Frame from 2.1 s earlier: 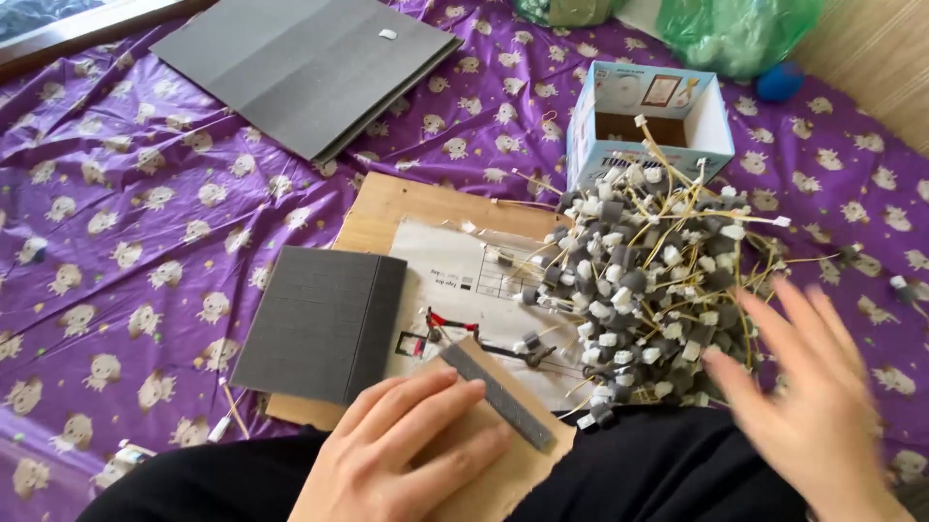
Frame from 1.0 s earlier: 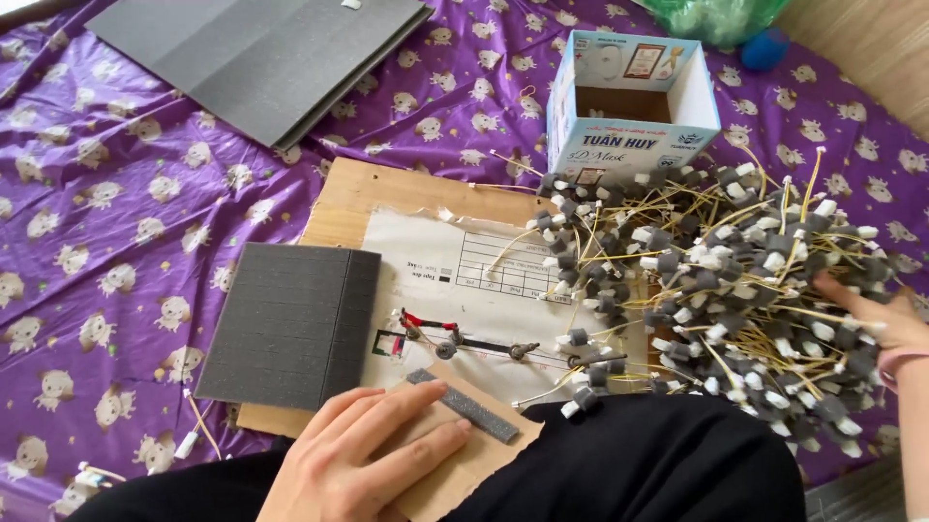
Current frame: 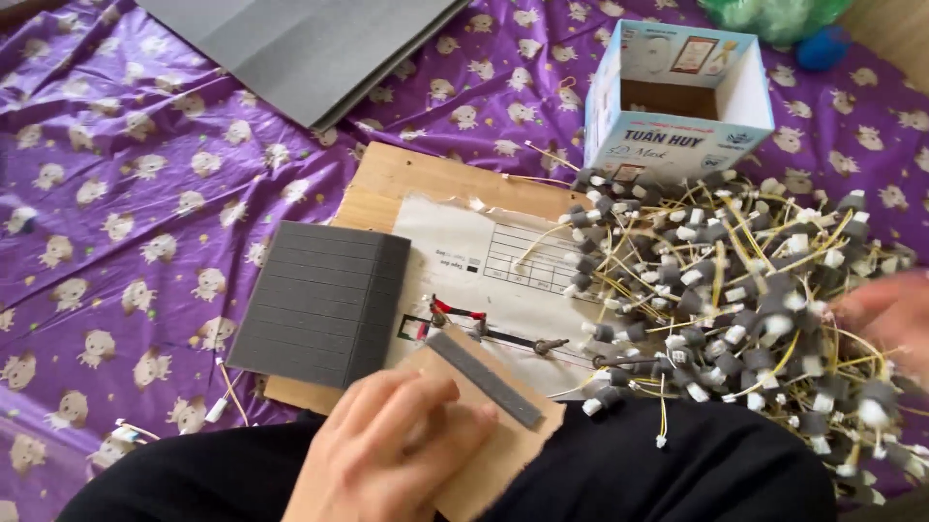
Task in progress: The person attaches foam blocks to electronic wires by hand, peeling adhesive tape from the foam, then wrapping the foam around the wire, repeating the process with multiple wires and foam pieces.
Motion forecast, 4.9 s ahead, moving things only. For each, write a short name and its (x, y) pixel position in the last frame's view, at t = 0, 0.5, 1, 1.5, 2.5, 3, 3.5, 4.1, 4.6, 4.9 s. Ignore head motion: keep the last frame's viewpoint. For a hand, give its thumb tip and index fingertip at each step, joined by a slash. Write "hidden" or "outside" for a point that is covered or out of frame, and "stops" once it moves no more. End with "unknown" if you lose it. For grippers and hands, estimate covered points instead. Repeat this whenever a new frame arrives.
brown backing paper: (479, 423) (417, 456) (455, 451) (481, 425) (429, 354) (435, 385) (446, 390) (32, 347) (21, 482) (21, 482)
long gray foam strip: (485, 380) (406, 442) (448, 435) (454, 413) (468, 357) (412, 338) (381, 502) (75, 379) (333, 363) (483, 416)
yellow wire with white connectors: (232, 394) (232, 394) (227, 387) (6, 366) (325, 307) (443, 285) (455, 290) (466, 338) (465, 326) (470, 318)
left hand: (455, 426)/(485, 413) (403, 516)/(422, 503) (228, 377)/(216, 402) outside/(5, 341) (500, 421)/(478, 396) (361, 354)/(374, 352) (342, 448)/(340, 456) outside (289, 383)/(293, 373) (504, 416)/(492, 405)

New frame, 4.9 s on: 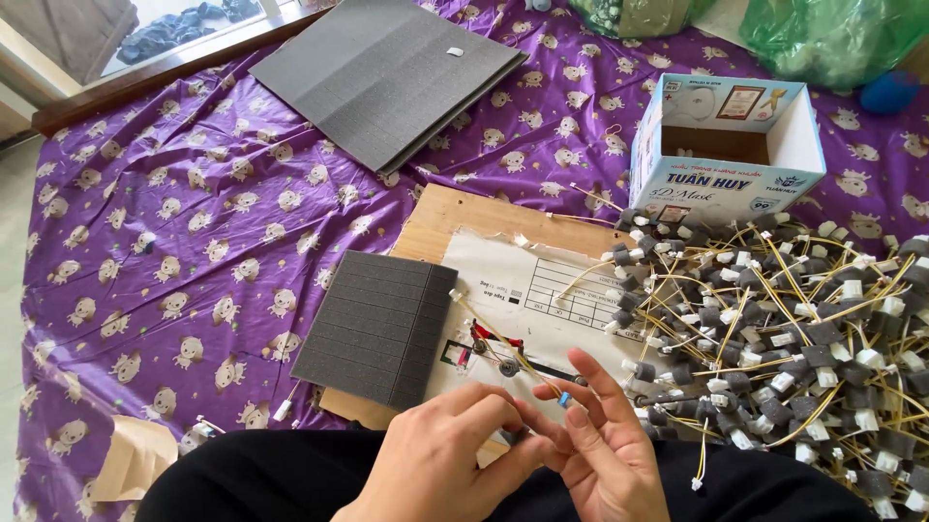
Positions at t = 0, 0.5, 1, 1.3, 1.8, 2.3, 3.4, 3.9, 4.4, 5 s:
long gray foam strip: (514, 434) (511, 452) (512, 444) (494, 449) (485, 421) (498, 452) (503, 453) (504, 457) (530, 429) (507, 388)
yellow wire with white connectors: (508, 347) (504, 349) (498, 362) (484, 404) (460, 376) (477, 379) (491, 385) (490, 382) (491, 395) (472, 430)
left hand: (533, 435)/(523, 425) (507, 448)/(527, 404) (532, 458)/(516, 440) (520, 428)/(509, 438) (503, 395)/(484, 421) (527, 412)/(523, 441) (532, 418)/(521, 447) (528, 417)/(498, 451) (525, 441)/(518, 413) (501, 408)/(489, 412)
right hand: (573, 413)/(570, 357) (567, 413)/(557, 362) (560, 411)/(551, 383) (558, 412)/(543, 394) (532, 426)/(527, 417) (547, 429)/(544, 411) (540, 439)/(544, 424) (530, 459)/(539, 444) (556, 448)/(560, 440) (528, 462)/(527, 454)

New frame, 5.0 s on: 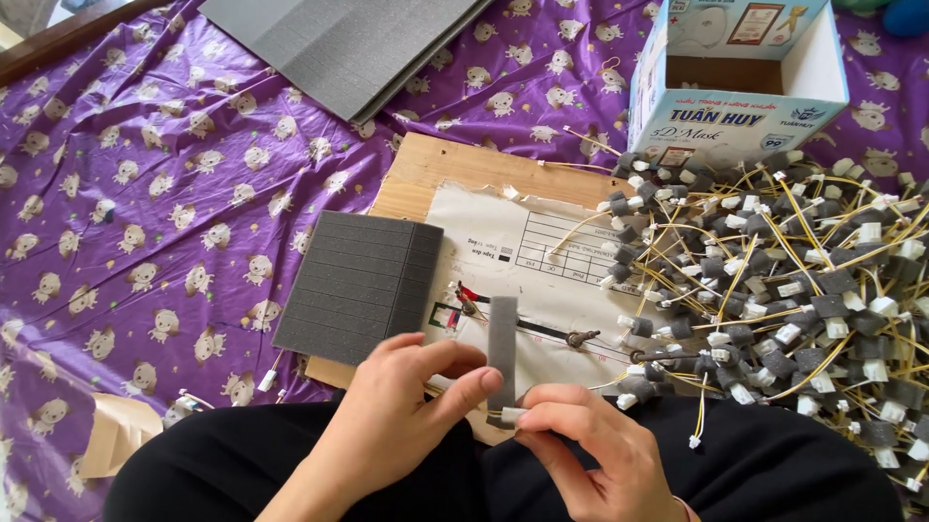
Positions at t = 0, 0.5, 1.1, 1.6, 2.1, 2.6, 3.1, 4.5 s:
long gray foam strip: (502, 355) (514, 379) (534, 412) (523, 397) (525, 399) (527, 403) (529, 408) (537, 388)
yellow wire with white connectors: (464, 402) (475, 400) (487, 409) (478, 413) (479, 412) (479, 411) (482, 416) (491, 391)
left hand: (495, 378)/(483, 381) (522, 409)/(529, 399) (538, 430)/(537, 400) (528, 422)/(532, 386) (535, 427)/(535, 388) (534, 430)/(532, 389) (539, 436)/(536, 396) (445, 401)/(444, 405)
right hand: (527, 433)/(525, 425) (540, 426)/(539, 403) (559, 417)/(552, 395) (559, 419)/(557, 395) (552, 426)/(550, 395) (555, 421)/(552, 394) (555, 419)/(550, 399) (565, 381)/(552, 356)

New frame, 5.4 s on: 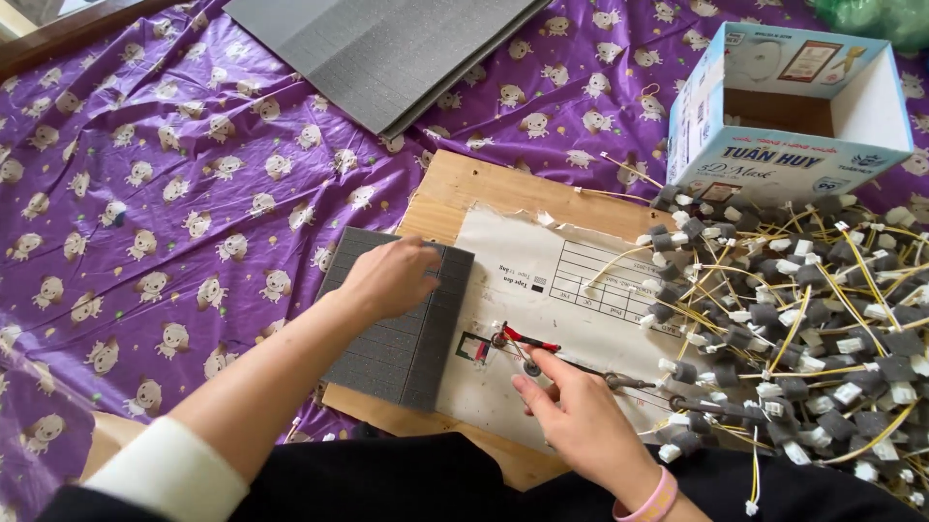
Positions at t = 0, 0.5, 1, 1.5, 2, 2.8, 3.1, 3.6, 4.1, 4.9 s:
yellow wire with white connectors: (523, 352) (534, 342) (533, 342) (530, 340) (531, 341) (531, 340) (532, 341) (531, 346) (548, 361) hidden
small gray foam piece: hidden hidden hidden hidden hidden (487, 284) (466, 268) (542, 294) (569, 337) (564, 337)
left hand: (437, 282)/(436, 269) (499, 287)/(483, 274) (500, 282)/(488, 278) (486, 271)/(486, 273) (499, 279)/(487, 279) (484, 269)/(473, 275) (465, 253)/(468, 266) (538, 286)/(540, 294) (557, 333)/(548, 336) (555, 334)/(546, 358)
right hand: (521, 380)/(523, 358) (546, 357)/(541, 358) (542, 355)/(525, 332) (536, 356)/(529, 333) (537, 357)/(529, 333) (537, 356)/(529, 333) (539, 357)/(533, 335) (543, 356)/(538, 338) (552, 368)/(563, 364) (561, 367)/(543, 321)

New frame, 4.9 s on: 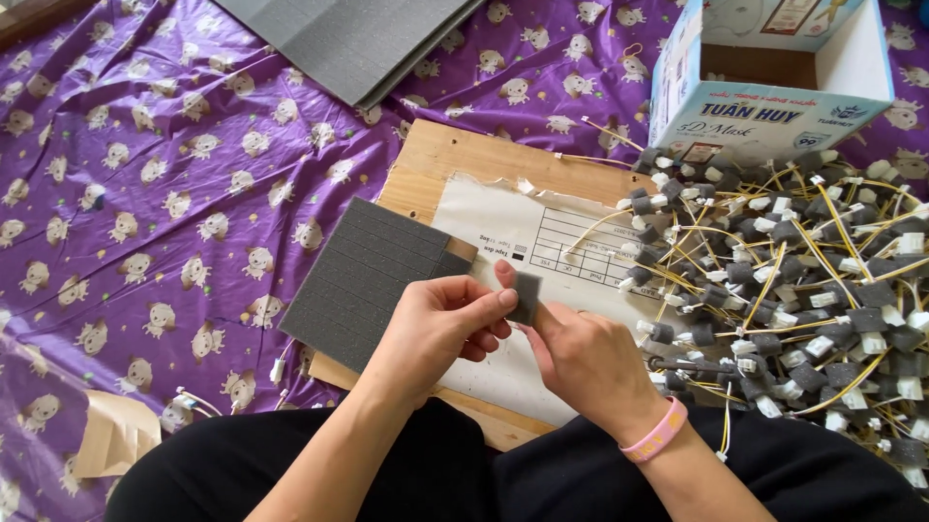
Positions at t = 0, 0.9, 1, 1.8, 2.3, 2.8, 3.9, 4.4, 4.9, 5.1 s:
yellow wire with white connectors: hidden (511, 311) (511, 310) (513, 311) (514, 311) (515, 312) (536, 324) (525, 327) stops
small gray foam piece: (524, 297) (507, 319) (507, 318) (503, 321) (505, 321) (503, 323) (510, 321) (501, 325) (507, 320) (504, 314)
left hand: (515, 295)/(507, 319) (506, 325)/(500, 327) (506, 323)/(503, 326) (505, 317)/(498, 324) (506, 317)/(499, 325) (503, 306)/(496, 323) (451, 259)/(514, 349) (488, 299)/(514, 307) (509, 336)/(505, 279) (496, 311)/(503, 281)
right hand: (531, 331)/(511, 286) (525, 320)/(510, 312) (525, 319)/(510, 311) (523, 318)/(508, 313) (525, 318)/(509, 312) (522, 318)/(508, 312) (534, 314)/(531, 321) (525, 321)/(521, 328) stops

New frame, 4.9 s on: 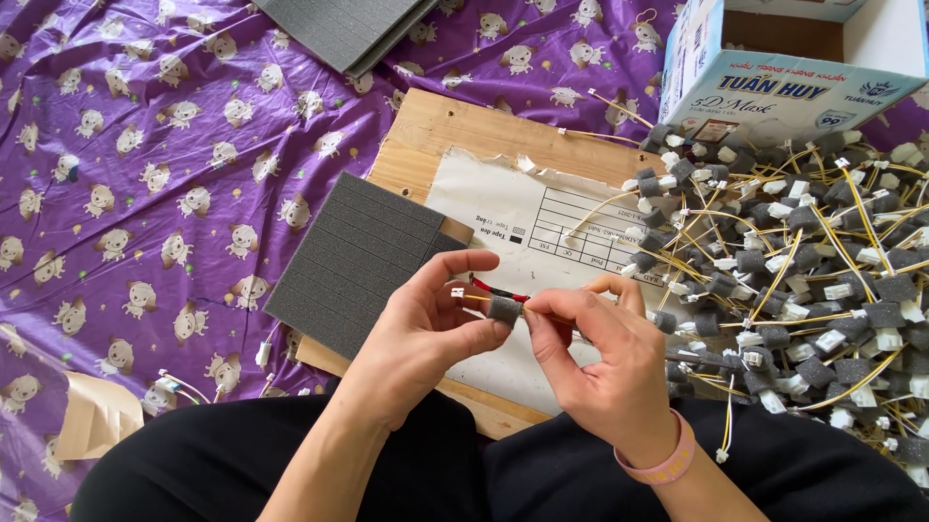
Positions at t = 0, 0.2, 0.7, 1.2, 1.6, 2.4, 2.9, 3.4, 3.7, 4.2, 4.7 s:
yellow wire with white connectors: (523, 310) (520, 312) (522, 314) (528, 318) (546, 345) (485, 178) stops
small gray foam piece: (502, 309) (499, 302) (501, 308) (515, 317) (524, 335) (474, 217) (455, 171) stops
yellow wire with foam collar: hidden hidden hidden hidden hidden hidden (642, 261) (495, 292) (492, 294) (495, 295) (503, 297)
small gray foam piece: hidden hidden hidden hidden hidden hidden hidden (463, 237) (463, 237) (443, 234) (418, 231)
left hand: (504, 329)/(501, 265) (490, 302)/(498, 268) (476, 281)/(507, 272) (522, 339)/(527, 290) (536, 342)/(537, 310) (504, 194)/(510, 195) (427, 235)/(435, 237) (463, 250)/(449, 241) (460, 245)/(450, 242) (452, 242)/(450, 236) (419, 217)/(435, 223)
right hand: (534, 314)/(529, 318) (531, 320)/(525, 322) (531, 313)/(527, 327) (544, 317)/(540, 331) (549, 325)/(540, 346) (691, 227)/(683, 209) (661, 256)/(662, 264) (511, 287)/(492, 288) (505, 294)/(497, 297) stops

